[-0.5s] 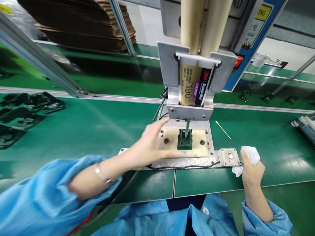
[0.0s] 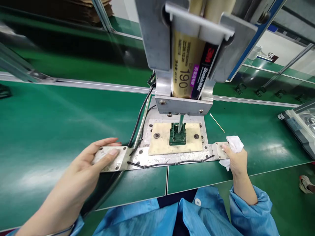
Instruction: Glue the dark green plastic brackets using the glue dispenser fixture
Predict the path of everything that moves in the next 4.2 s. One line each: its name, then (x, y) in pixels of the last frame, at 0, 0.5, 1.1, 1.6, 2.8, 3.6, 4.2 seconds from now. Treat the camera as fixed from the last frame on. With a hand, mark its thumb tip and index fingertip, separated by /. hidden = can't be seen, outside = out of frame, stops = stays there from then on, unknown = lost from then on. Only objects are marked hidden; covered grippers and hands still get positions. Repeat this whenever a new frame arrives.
left hand: (124, 149)/(119, 140) (119, 147)/(117, 142) (117, 148)/(117, 142) (118, 148)/(117, 142) (119, 148)/(116, 143) (118, 148)/(116, 143) (150, 148)/(143, 126)

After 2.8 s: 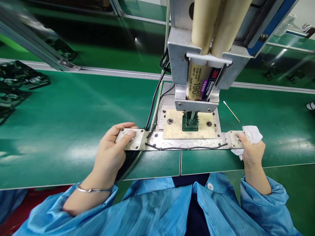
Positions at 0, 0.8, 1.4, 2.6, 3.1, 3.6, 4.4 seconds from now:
dark green plastic bracket: (190, 122) (190, 122) (190, 122) (137, 66) (152, 62) stops
dark green plastic bracket: (62, 50) (62, 50) (62, 50) (62, 50) (45, 34) (103, 71) (190, 126)
left hand: (136, 130)/(133, 125) (136, 130)/(133, 125) (164, 130)/(156, 110) (137, 55)/(131, 49) (88, 23)/(85, 20) unknown

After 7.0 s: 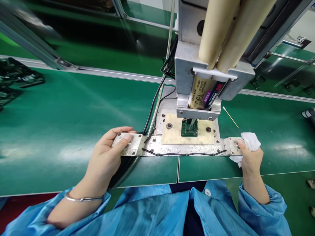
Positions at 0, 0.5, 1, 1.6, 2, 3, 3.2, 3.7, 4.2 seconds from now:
dark green plastic bracket: (190, 128) (190, 128) (190, 128) (190, 128) (190, 128) (190, 128) (190, 126) (184, 145) (171, 227)
white wiping cloth: (250, 142) (251, 142) (252, 142) (252, 142) (252, 142) (250, 142) (249, 142) (249, 142) (217, 215)
left hand: (132, 134)/(131, 129) (134, 134)/(131, 129) (134, 134)/(131, 130) (134, 134)/(132, 129) (135, 134)/(132, 129) (172, 140)/(165, 113) (189, 138)/(185, 114) (193, 134)/(191, 140) (193, 182)/(181, 202)
right hand: (237, 140)/(242, 138) (238, 140)/(243, 138) (240, 140)/(245, 140) (239, 140)/(245, 140) (239, 140)/(244, 140) (236, 141)/(242, 138) (236, 141)/(242, 139) (237, 141)/(242, 140) outside/(206, 229)

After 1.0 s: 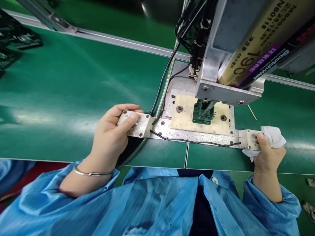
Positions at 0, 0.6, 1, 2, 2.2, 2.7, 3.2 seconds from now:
dark green plastic bracket: (203, 112) (203, 112) (203, 112) (203, 112) (203, 111) (198, 132) (183, 222)
white wiping cloth: (272, 137) (272, 137) (271, 137) (268, 137) (267, 137) (267, 137) (248, 230)
left hand: (141, 113)/(138, 108) (141, 112)/(138, 107) (141, 113)/(139, 107) (183, 124)/(176, 91) (202, 125)/(199, 96) (212, 121)/(206, 128) (214, 180)/(192, 194)

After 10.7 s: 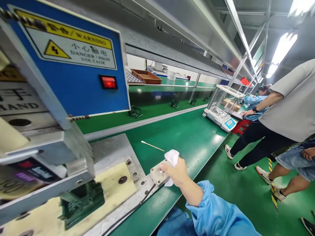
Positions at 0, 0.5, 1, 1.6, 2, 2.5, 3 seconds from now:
white wiping cloth: (172, 158) (172, 159) (178, 159) (177, 160) (177, 159) (179, 159) hidden
right hand: (159, 166)/(166, 162) (159, 166)/(166, 162) (166, 166)/(173, 157) (166, 166)/(173, 158) stops

